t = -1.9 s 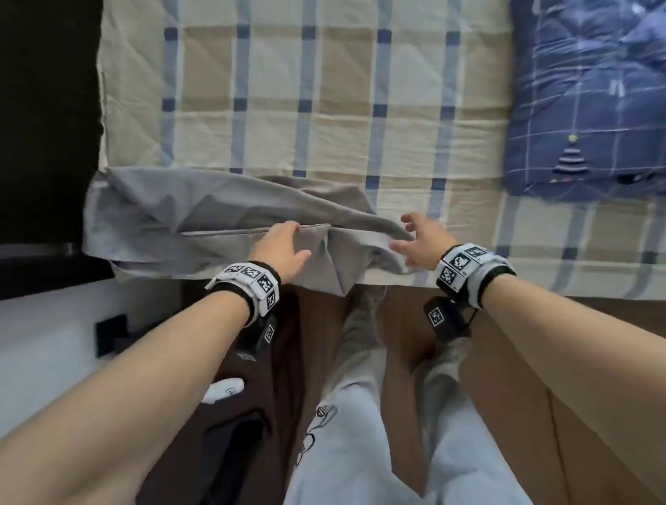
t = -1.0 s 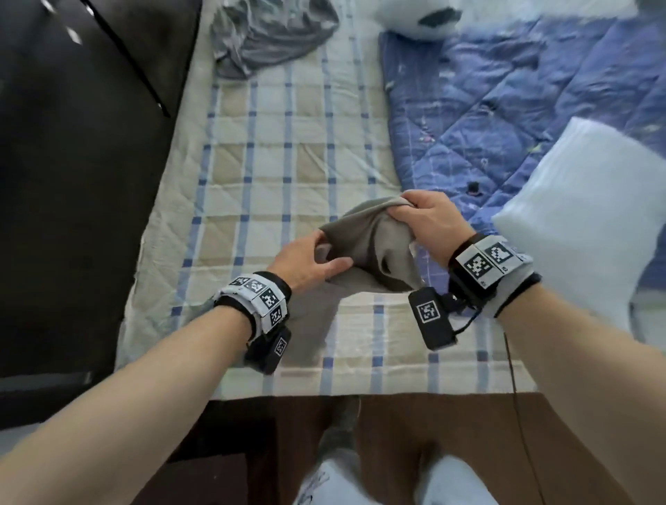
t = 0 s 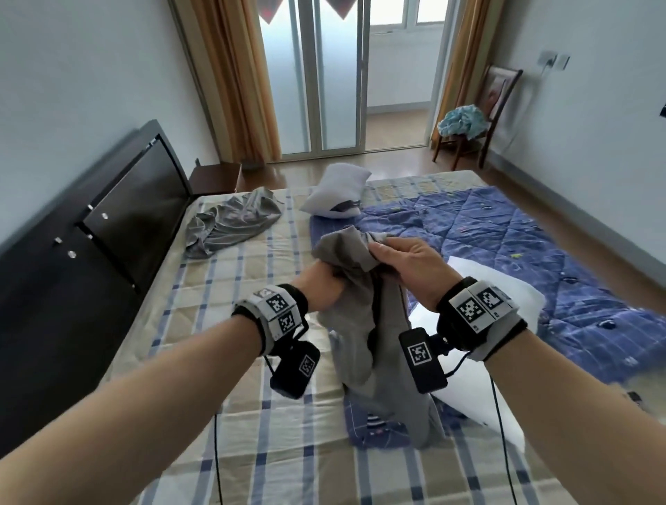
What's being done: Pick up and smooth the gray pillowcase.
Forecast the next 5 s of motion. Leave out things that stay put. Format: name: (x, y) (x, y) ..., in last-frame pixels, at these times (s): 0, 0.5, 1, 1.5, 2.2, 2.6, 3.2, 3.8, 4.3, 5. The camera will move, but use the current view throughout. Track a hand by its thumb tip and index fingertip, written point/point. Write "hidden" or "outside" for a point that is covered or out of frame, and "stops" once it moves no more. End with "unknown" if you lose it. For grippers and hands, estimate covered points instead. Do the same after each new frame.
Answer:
gray pillowcase: (373, 333) (345, 330) (307, 338) (316, 365) (279, 373) (285, 397) (298, 393) (278, 397) (291, 402) (290, 388)
left hand: (344, 276)/(347, 280) (328, 227)/(313, 248) (267, 230)/(255, 245) (314, 316)/(310, 316) (238, 297)/(236, 290) (282, 374)/(290, 322) (284, 318)/(289, 313) (273, 332)/(257, 320) (304, 336)/(306, 335) (254, 319)/(271, 310)
right hand: (370, 248)/(357, 252) (375, 315)/(402, 290) (379, 329)/(363, 327) (325, 299)/(323, 303) (336, 357)/(322, 366) (293, 330)/(282, 334) (340, 359)/(336, 343) (296, 324)/(306, 348) (287, 310)/(309, 338) (307, 369)/(327, 330)

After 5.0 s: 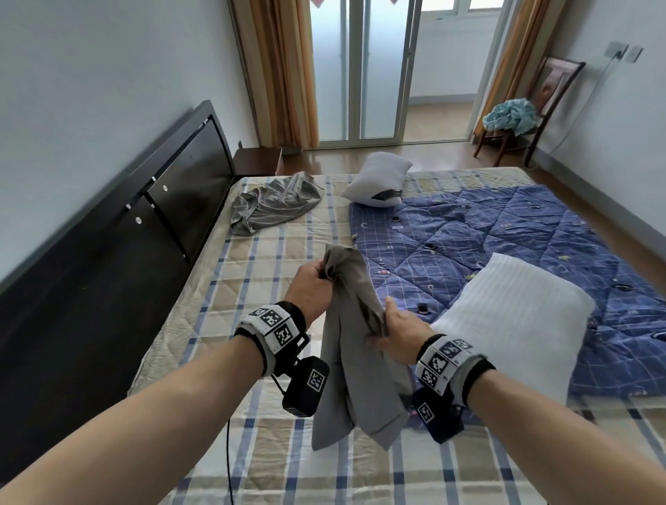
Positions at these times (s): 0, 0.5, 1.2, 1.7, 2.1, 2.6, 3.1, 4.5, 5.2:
gray pillowcase: (356, 352) (352, 353) (337, 335) (320, 334) (311, 347) (336, 339) (358, 337) (393, 326) (366, 353)
left hand: (328, 285)/(348, 277) (293, 324)/(289, 298) (328, 248)/(336, 259) (285, 257)/(304, 261) (245, 318)/(242, 324) (307, 298)/(305, 304) (360, 295)/(364, 300) (381, 263)/(393, 272) (286, 350)/(278, 353)
right hand: (370, 337)/(387, 305) (373, 265)/(388, 281) (364, 322)/(373, 309) (359, 342)/(358, 341) (361, 290)/(342, 294) (362, 248)/(351, 258) (387, 247)/(379, 257) (422, 324)/(426, 325) (415, 318)/(417, 312)

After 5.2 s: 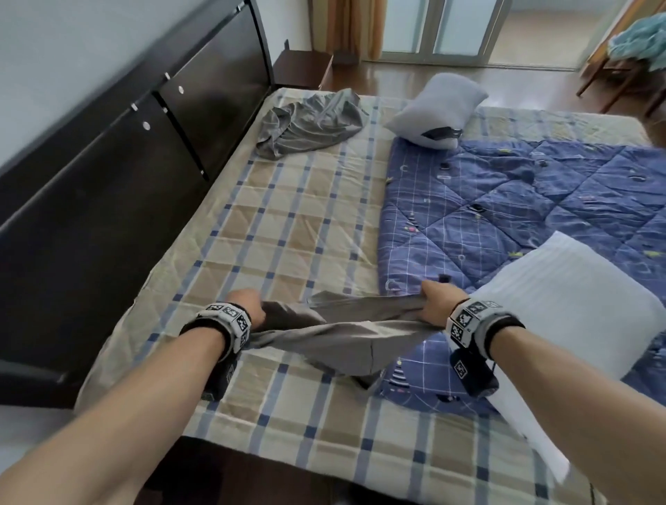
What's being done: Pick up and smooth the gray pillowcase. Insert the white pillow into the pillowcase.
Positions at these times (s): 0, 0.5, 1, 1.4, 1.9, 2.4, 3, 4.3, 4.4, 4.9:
gray pillowcase: (349, 333) (310, 262) (414, 312) (416, 314) (398, 318) (359, 313) (345, 323) (369, 316) (365, 318) (384, 307)
white ribbed pillow: (567, 323) (567, 323) (567, 323) (555, 331) (555, 314) (516, 339) (505, 337) (517, 397) (510, 391) (501, 408)
left hand: (259, 311)/(252, 310) (179, 186)/(183, 192) (410, 269)/(405, 293) (462, 308)/(449, 336) (424, 323)/(404, 343) (393, 298)/(372, 311) (371, 334)/(360, 353) (417, 318)/(407, 339) (417, 336)/(405, 349) (362, 370)/(367, 369)
right hand: (420, 306)/(425, 298) (421, 239)/(423, 247) (506, 321)/(512, 331) (560, 379)/(575, 400) (525, 352)/(521, 373) (490, 405)/(487, 416) (443, 370)/(430, 313) (460, 400)/(431, 387) (453, 396)/(429, 379) (445, 323)/(451, 312)

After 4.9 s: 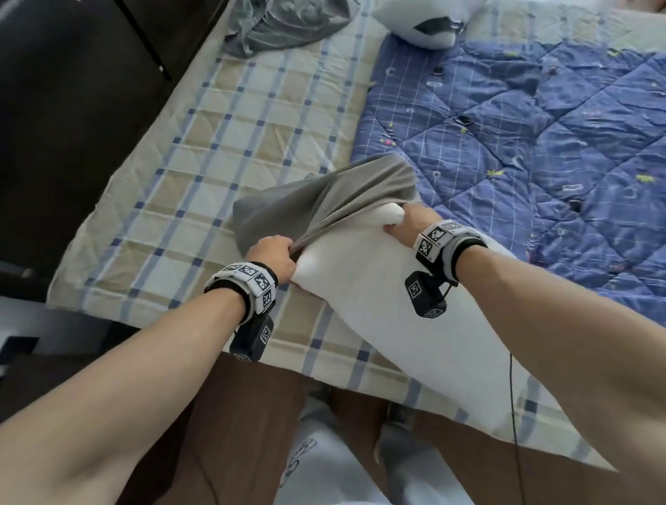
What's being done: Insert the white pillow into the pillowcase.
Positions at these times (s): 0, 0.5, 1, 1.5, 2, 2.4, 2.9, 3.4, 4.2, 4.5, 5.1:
gray pillowcase: (317, 203) (328, 221) (317, 235) (325, 231) (343, 220) (359, 229) (372, 217) (362, 224) (344, 231) (336, 230) (336, 245)
white ribbed pillow: (427, 307) (397, 325) (401, 330) (406, 321) (413, 315) (428, 318) (426, 307) (406, 312) (378, 304) (378, 301) (384, 312)
left hand: (286, 262)/(291, 262) (298, 277)/(309, 278) (305, 306)/(313, 310) (354, 290)/(350, 285) (394, 273)/(395, 250) (416, 296)/(437, 270) (402, 238)/(398, 238) (351, 275)/(342, 273) (299, 282)/(302, 283) (296, 278)/(299, 282) (316, 294)/(309, 312)
right hand: (385, 225)/(395, 217) (395, 255)/(404, 247) (396, 249)/(411, 238) (392, 237)/(401, 233) (429, 252)/(422, 256) (451, 265)/(444, 268) (478, 284)/(473, 284) (407, 267)/(414, 271) (339, 273)/(337, 274) (308, 302)/(327, 283) (331, 293)/(328, 300)

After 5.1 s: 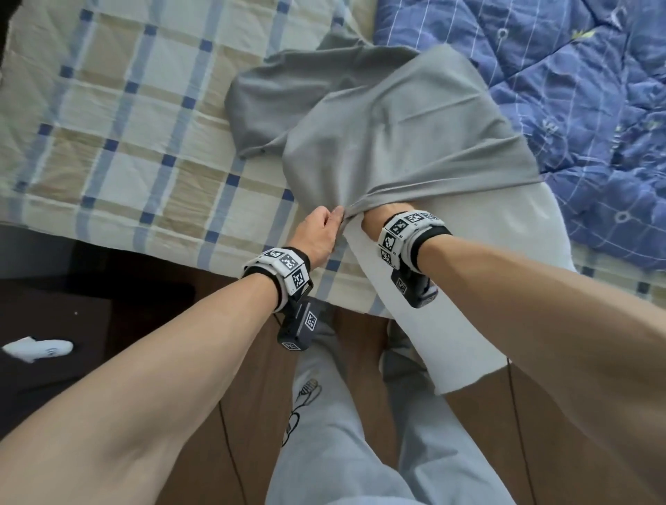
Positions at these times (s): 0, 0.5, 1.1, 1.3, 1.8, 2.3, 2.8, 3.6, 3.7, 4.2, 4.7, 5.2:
gray pillowcase: (380, 130) (381, 123) (391, 151) (398, 154) (424, 143) (412, 137) (389, 160) (336, 147) (331, 147) (280, 111) (238, 22) (1, 106)
white ribbed pillow: (442, 229) (426, 266) (450, 278) (454, 287) (466, 279) (460, 269) (431, 273) (598, 363) (598, 370) (491, 161) hidden outside
left hand: (347, 204)/(335, 229) (361, 228)/(355, 228) (443, 279)/(461, 254) (456, 270)/(483, 255) (493, 229)/(483, 231) (474, 228)/(458, 215) (364, 255)/(347, 237) (366, 243)/(358, 236) (353, 249)/(348, 243) (314, 211)/(324, 219) (224, 22)/outside outside
right hand: (365, 204)/(357, 213) (412, 212)/(428, 215) (497, 214)/(501, 202) (501, 205)/(492, 212) (526, 235)/(520, 232) (527, 259)/(517, 257) (431, 320)/(443, 324) (544, 273)/(555, 278) (540, 267)/(554, 277) (457, 73)/(460, 97) unknown

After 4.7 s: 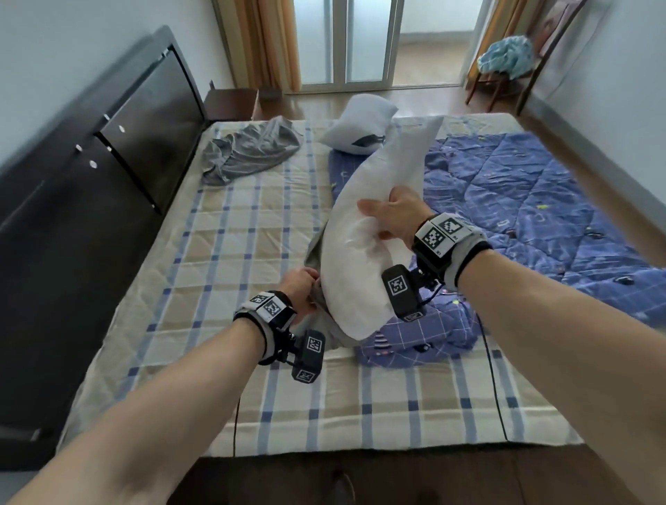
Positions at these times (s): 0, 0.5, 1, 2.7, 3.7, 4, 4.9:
gray pillowcase: (321, 286) (260, 336) (266, 386) (297, 329) (299, 346) (305, 330) (263, 347)
white ribbed pillow: (366, 234) (312, 288) (282, 300) (259, 354) (266, 356) (288, 338) (304, 330)
left hand: (313, 287)/(324, 278) (279, 242)/(288, 241) (247, 309)/(240, 307) (280, 291)/(283, 279) (278, 334)/(285, 318) (285, 310)/(289, 283) (316, 363)/(318, 364)
right hand: (356, 204)/(364, 212) (283, 260)/(298, 275) (257, 273)/(268, 284) (285, 235)/(302, 244) (289, 269)/(273, 280) (302, 273)/(292, 281) (310, 289)/(301, 297)

